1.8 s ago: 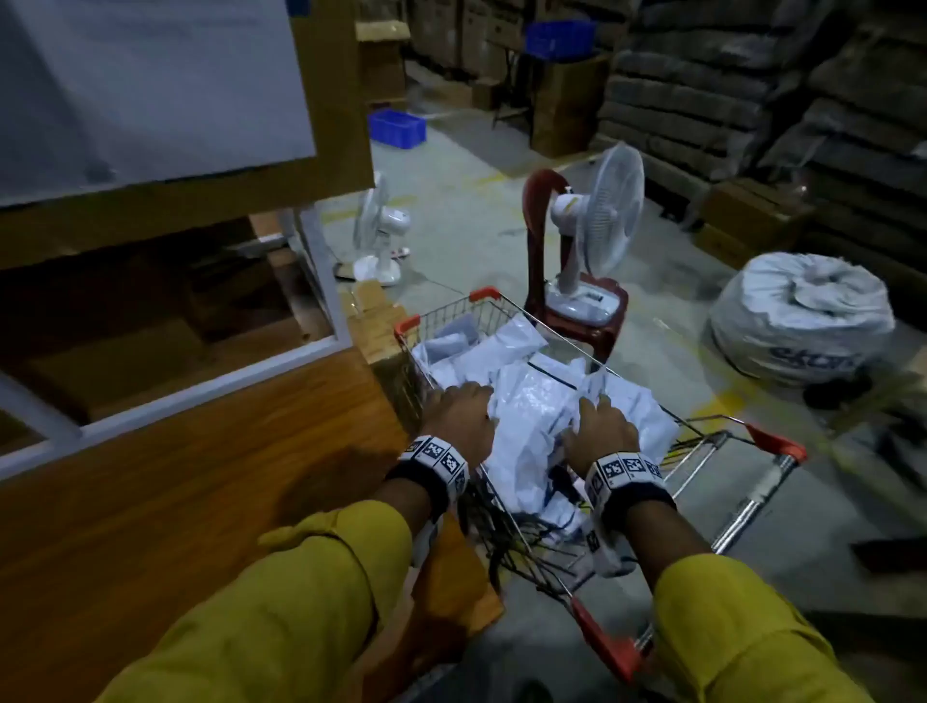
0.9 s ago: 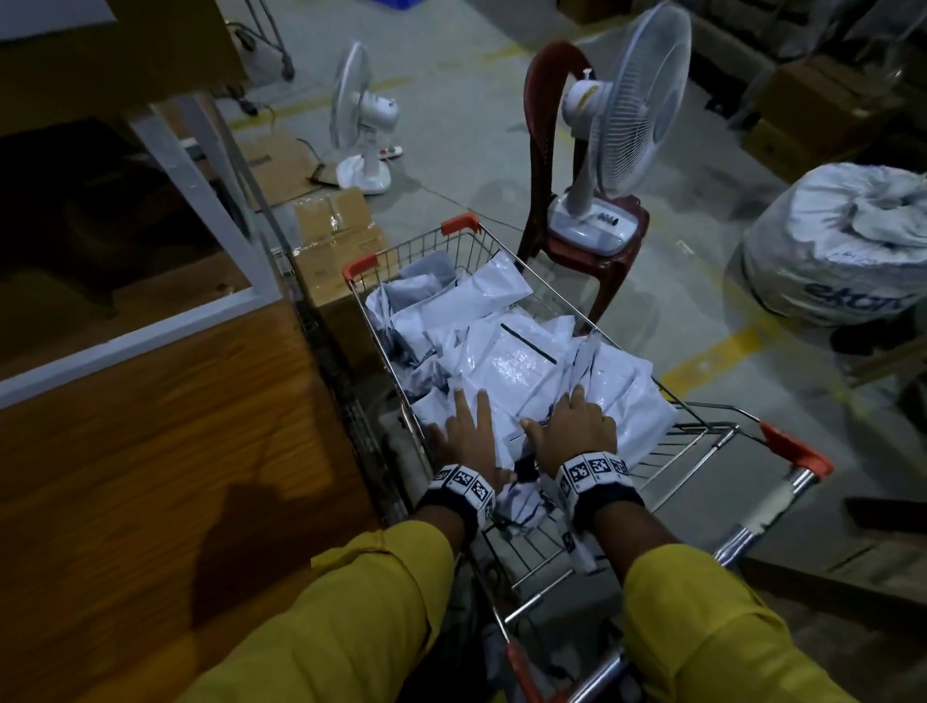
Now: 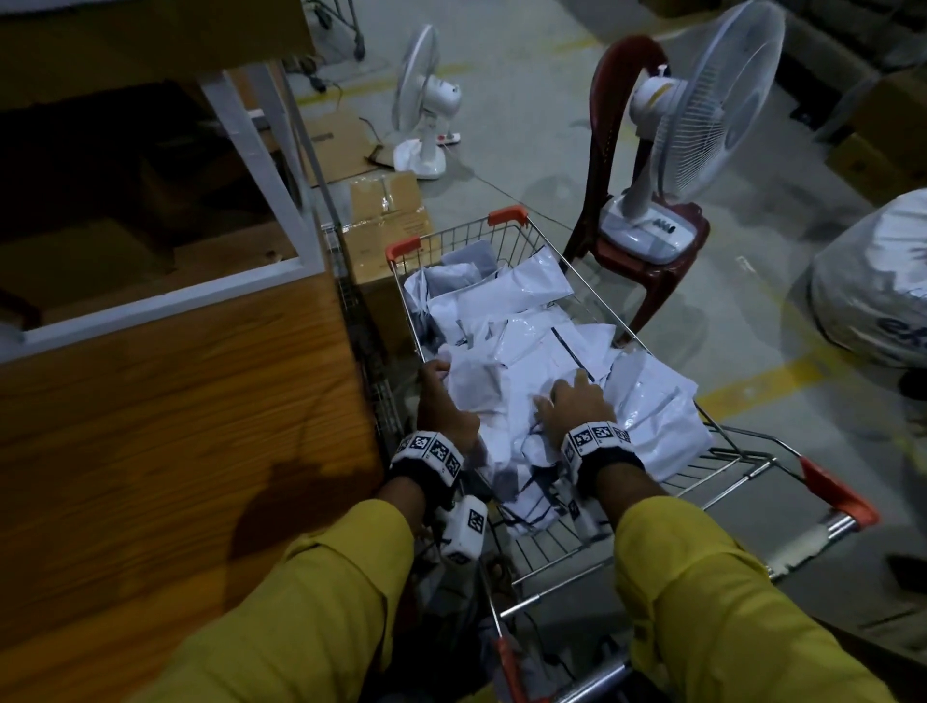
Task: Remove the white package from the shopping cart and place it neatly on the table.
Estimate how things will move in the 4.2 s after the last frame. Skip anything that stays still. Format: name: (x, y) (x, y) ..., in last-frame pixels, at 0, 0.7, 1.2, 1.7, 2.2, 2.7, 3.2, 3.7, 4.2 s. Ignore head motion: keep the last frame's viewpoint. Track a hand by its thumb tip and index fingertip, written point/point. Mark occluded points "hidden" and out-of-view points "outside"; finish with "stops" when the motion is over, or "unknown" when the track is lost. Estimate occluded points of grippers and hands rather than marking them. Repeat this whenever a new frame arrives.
plain white package: (475, 387) (466, 407) (471, 387) (475, 400) (437, 376) (241, 454) (163, 508) (115, 469) (104, 442)
white package with black stripe: (550, 370) (582, 377) (583, 377) (583, 389) (567, 379) (392, 396) (274, 472) (213, 457) (172, 431)
left hand: (466, 414)/(449, 370) (492, 450)/(460, 398) (512, 409)/(470, 375) (499, 430)/(469, 389) (470, 400)/(424, 361) (247, 457)/(186, 435) (97, 588)/(88, 530) (73, 562)/(71, 504) (64, 544)/(70, 489)
right hand: (540, 397)/(561, 387) (524, 410)/(581, 386) (536, 420)/(576, 403) (561, 433)/(576, 397) (548, 424)/(555, 388) (342, 493)/(354, 427) (198, 566)/(222, 499) (136, 568)/(168, 484) (116, 558)/(115, 490)

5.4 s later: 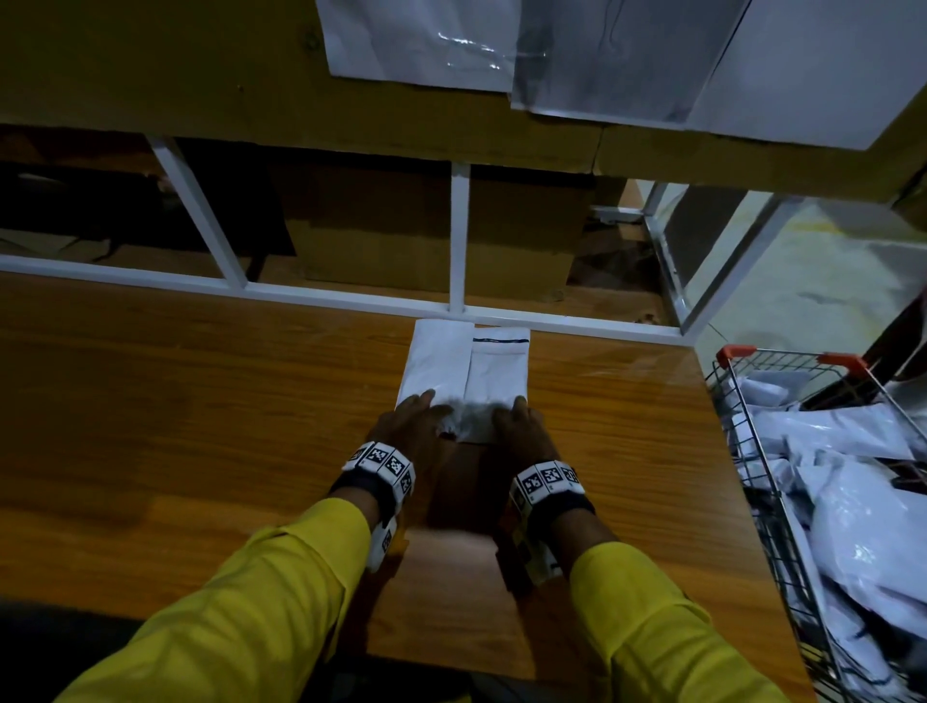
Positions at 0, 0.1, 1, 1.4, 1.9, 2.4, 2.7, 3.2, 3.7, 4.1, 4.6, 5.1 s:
plain white package: (437, 374) (431, 373) (392, 365) (370, 362) (361, 365) stops
white package with black stripe: (497, 381) (492, 380) (451, 371) (429, 368) stops
glossy white package: hidden hidden hidden hidden hidden hidden hidden (888, 501) (878, 506) (884, 499) (894, 487) (821, 422)
left hand: (441, 425)/(448, 398) (437, 428)/(441, 399) (390, 421)/(400, 395) (366, 421)/(380, 390) (430, 403)/(438, 385) (671, 437)/(684, 411) (813, 497)/(820, 467) (884, 563)/(875, 517) (867, 581)/(855, 513) (887, 562)/(852, 514) (911, 538)/(876, 497) (833, 470)/(803, 425)
right hand: (497, 435)/(497, 411) (492, 436)/(493, 409) (436, 426)/(456, 390) (404, 443)/(429, 389) (460, 424)/(486, 386) (801, 484)/(837, 475) (912, 550)/outside (926, 593)/outside outside outside outside outside

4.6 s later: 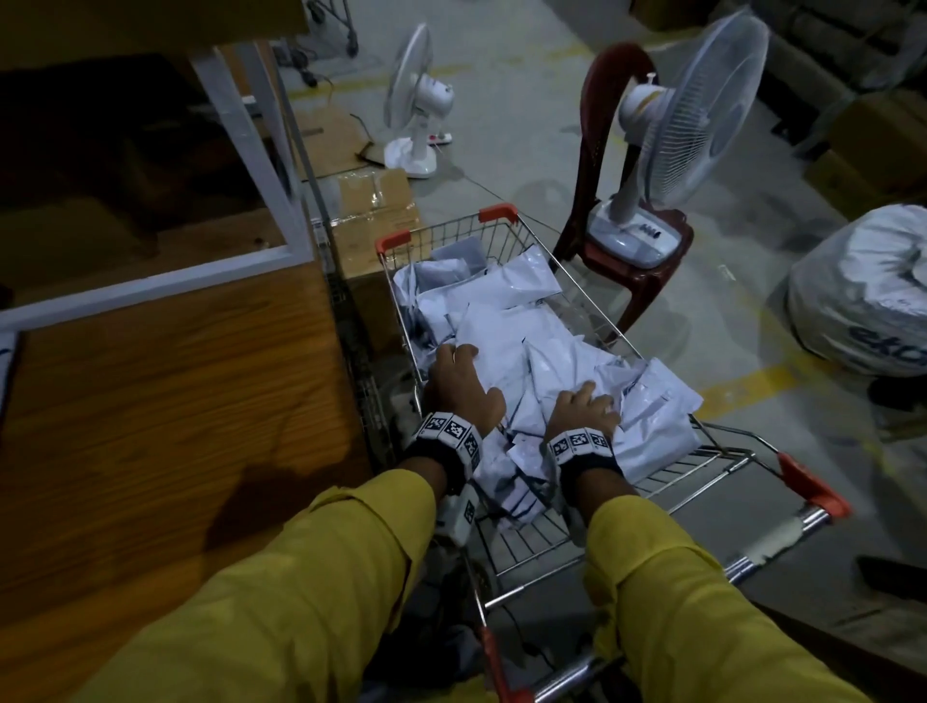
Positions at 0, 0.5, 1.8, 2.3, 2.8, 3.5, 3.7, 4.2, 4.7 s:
glossy white package: (485, 348) (387, 316) (90, 435) (59, 439) (42, 425) (18, 405) (27, 402) stops
crinkled white package: (558, 377) (508, 365) (199, 427) (158, 421) (139, 406) (124, 381) stops
left hand: (496, 393)/(478, 362) (397, 366)/(372, 327) (118, 493)/(103, 438) (63, 502)/(82, 459) (51, 502)/(72, 461) (38, 475)/(57, 438) (55, 470)/(51, 428) (46, 470)/(48, 423) (213, 397)/(237, 355)
right hand: (554, 421)/(571, 395) (509, 397)/(530, 362) (193, 508)/(198, 418) (145, 506)/(168, 431) (139, 486)/(144, 450) (124, 450)/(125, 423) (125, 447)/(122, 417) (124, 439)/(124, 396) (284, 394)/(324, 374)

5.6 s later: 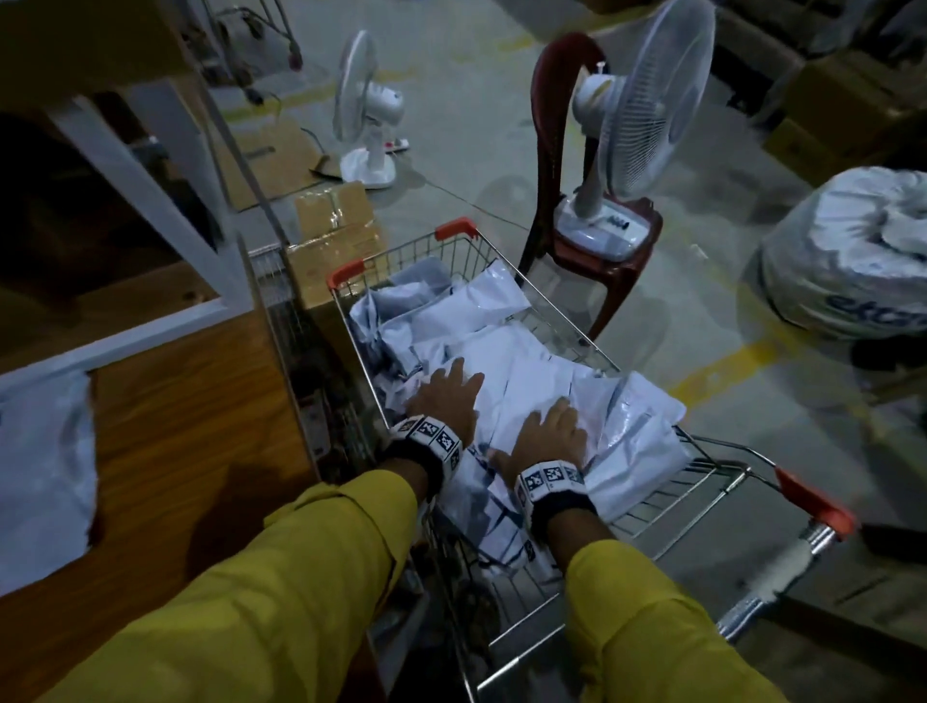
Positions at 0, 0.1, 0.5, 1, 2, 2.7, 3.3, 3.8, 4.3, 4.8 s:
long white package: (478, 370) (478, 370) (484, 368) (459, 370) (164, 479) (124, 463) (125, 450) (134, 434) stops
short white package: (539, 394) (539, 394) (550, 400) (557, 399) (260, 463) (227, 433) (225, 409) (221, 388) stops
left hand: (474, 412)/(480, 374) (481, 416)/(489, 375) (486, 431)/(493, 366) (459, 423)/(431, 368) (182, 563)/(166, 501) (176, 547)/(182, 498) (168, 528)/(174, 481) (182, 516)/(174, 469) (147, 481)/(146, 429) (386, 451)/(392, 416)
right hand: (488, 449)/(542, 409) (490, 451)/(544, 420) (515, 454)/(537, 418) (535, 443)/(537, 416) (233, 575)/(237, 494) (237, 535)/(233, 468) (269, 532)/(252, 493) (244, 478)/(241, 439) (250, 455)/(243, 411) (486, 442)/(516, 424)

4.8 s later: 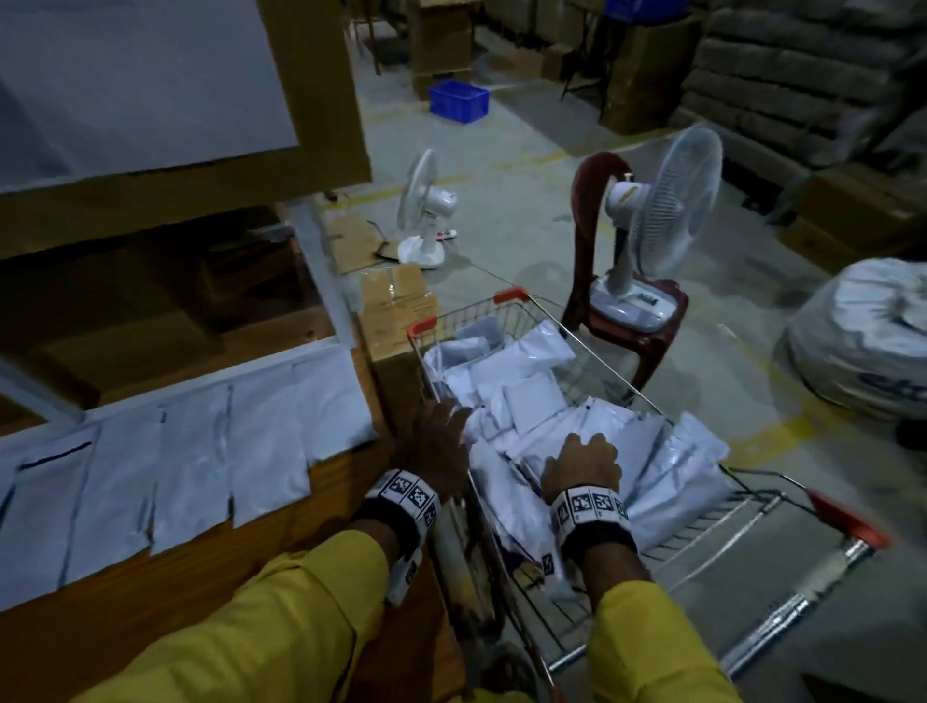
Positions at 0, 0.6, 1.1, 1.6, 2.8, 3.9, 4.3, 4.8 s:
white package with black stripe: (510, 507) (538, 514) (545, 515) (555, 520) (302, 516) outside outside outside
glossy white package: hidden (651, 445) (649, 441) (653, 444) (472, 484) outside outside outside
left hand: (468, 455)/(471, 429) (524, 503)/(525, 470) (514, 478)/(517, 462) (539, 542)/(524, 478) (335, 558)/(281, 510) outside outside outside
right hand: (547, 456)/(572, 445) (581, 504)/(626, 451) (608, 482)/(636, 451) (597, 503)/(644, 461) (479, 500)/(487, 460) outside/(148, 701) outside outside

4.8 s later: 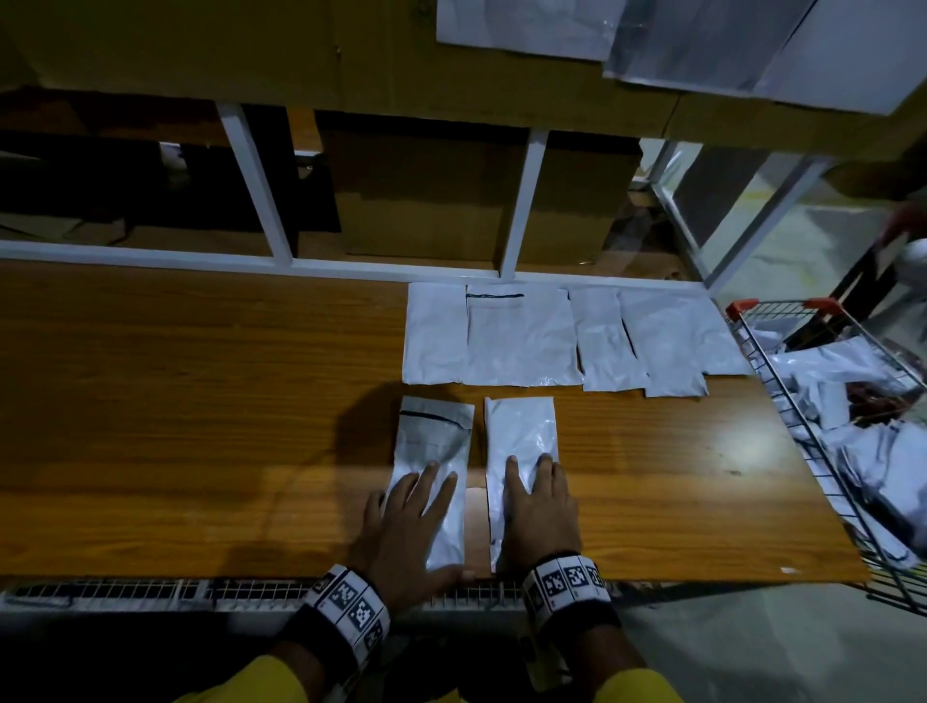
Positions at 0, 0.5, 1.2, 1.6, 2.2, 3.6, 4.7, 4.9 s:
white package with black stripe: (430, 475) (430, 464) (433, 460) (440, 465) (488, 488) hidden hidden hidden
glossy white package: (521, 471) (507, 463) (504, 458) (510, 468) (556, 479) hidden hidden hidden
left hand: (477, 571)/(453, 476) (475, 540)/(435, 466) (478, 530)/(437, 449) (477, 496)/(448, 438) (709, 481)/(685, 427) outside/(917, 475) (888, 463)/(894, 460) (909, 491)/(879, 454)
right hand: (502, 536)/(517, 452) (494, 517)/(501, 444) (479, 524)/(496, 438) (500, 477)/(524, 424) (758, 500)/(776, 462) outside outside outside

